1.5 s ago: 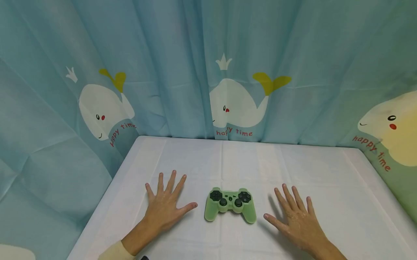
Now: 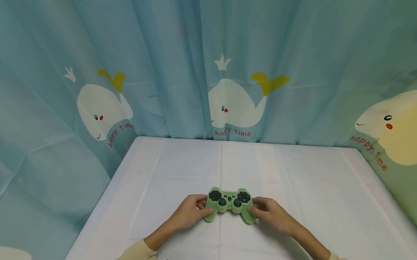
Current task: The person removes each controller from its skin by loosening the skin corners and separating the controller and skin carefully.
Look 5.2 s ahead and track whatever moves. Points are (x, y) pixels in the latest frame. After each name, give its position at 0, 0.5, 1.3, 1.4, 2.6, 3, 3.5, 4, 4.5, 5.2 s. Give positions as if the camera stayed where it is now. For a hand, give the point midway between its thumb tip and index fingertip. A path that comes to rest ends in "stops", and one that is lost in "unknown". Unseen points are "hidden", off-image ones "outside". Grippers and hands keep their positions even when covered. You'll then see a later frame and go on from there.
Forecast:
black game controller: (229, 200) (230, 197) (228, 198) (229, 199) (231, 208) stops
green silicone controller skin: (229, 204) (230, 201) (228, 203) (229, 204) (234, 213) stops
left hand: (213, 207) (211, 203) (215, 197) (218, 193) (230, 211) stops
right hand: (248, 207) (248, 206) (248, 208) (249, 208) (236, 201) stops

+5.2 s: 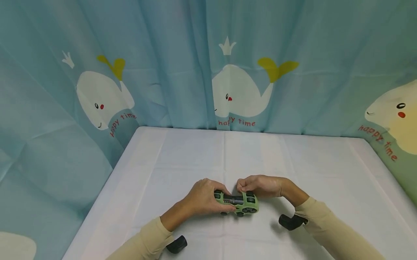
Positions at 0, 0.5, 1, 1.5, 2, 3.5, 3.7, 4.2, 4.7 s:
right hand: (242, 194) (242, 190) (245, 188) (251, 190) (255, 192) (252, 194) (252, 193) (244, 201) (245, 206)

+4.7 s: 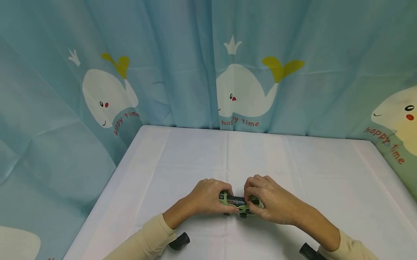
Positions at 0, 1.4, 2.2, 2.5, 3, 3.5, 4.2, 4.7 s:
right hand: (248, 206) (248, 209) (247, 203) (248, 201) (250, 206) (251, 204) (255, 203) (270, 208)

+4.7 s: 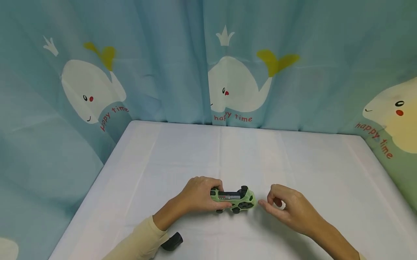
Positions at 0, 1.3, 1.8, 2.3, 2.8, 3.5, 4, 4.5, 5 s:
green silicone controller skin: (236, 202) (235, 201) (235, 202) (234, 202) (234, 202) (235, 202) (237, 202) (235, 203) (226, 202)
right hand: (263, 206) (248, 204) (251, 206) (252, 207) (254, 208) (256, 207) (261, 202) (249, 197) (230, 199)

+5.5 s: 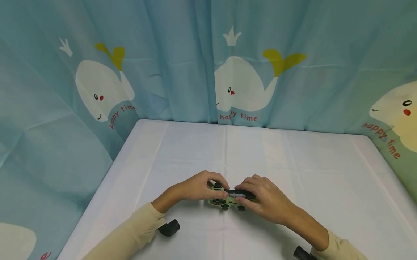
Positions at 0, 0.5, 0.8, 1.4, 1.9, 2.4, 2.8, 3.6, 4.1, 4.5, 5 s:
green silicone controller skin: (228, 201) (222, 200) (222, 199) (223, 193) (226, 190) (226, 191) (226, 191) (228, 192) stops
left hand: (228, 195) (224, 199) (222, 197) (225, 182) (224, 175) (220, 179) (218, 182) (228, 189) (228, 191) stops
right hand: (235, 197) (231, 205) (230, 204) (233, 198) (236, 194) (238, 194) (238, 195) stops

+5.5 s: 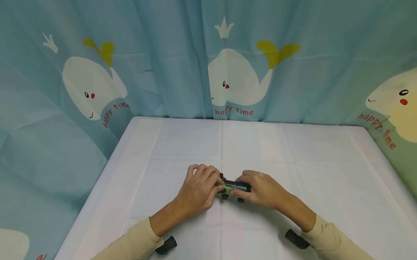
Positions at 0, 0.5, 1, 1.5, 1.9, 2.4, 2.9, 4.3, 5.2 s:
green silicone controller skin: (226, 191) (226, 193) (224, 191) (222, 194) stops
left hand: (222, 186) (220, 188) (215, 187) (214, 192) (213, 184) (206, 190) (206, 187) (212, 189) (210, 187)

